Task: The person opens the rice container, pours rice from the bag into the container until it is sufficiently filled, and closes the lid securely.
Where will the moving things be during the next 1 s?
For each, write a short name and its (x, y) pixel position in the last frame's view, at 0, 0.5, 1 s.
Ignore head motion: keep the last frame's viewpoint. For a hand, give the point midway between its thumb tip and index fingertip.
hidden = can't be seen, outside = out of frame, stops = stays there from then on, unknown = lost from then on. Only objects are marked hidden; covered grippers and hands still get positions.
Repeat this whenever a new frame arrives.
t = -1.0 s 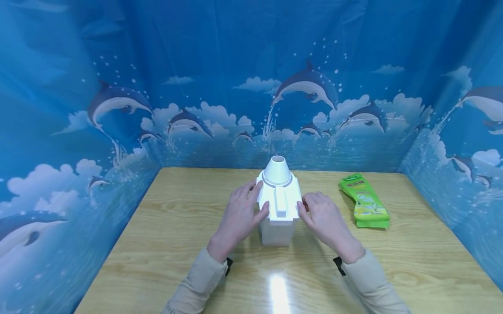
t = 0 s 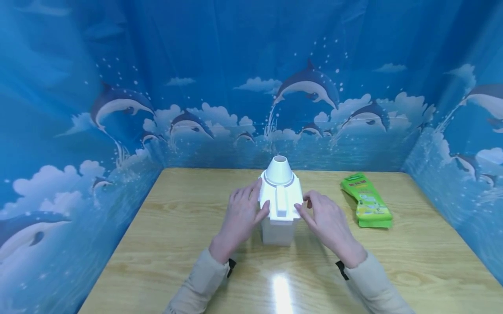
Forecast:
left hand: (265, 191) (274, 205) (274, 203)

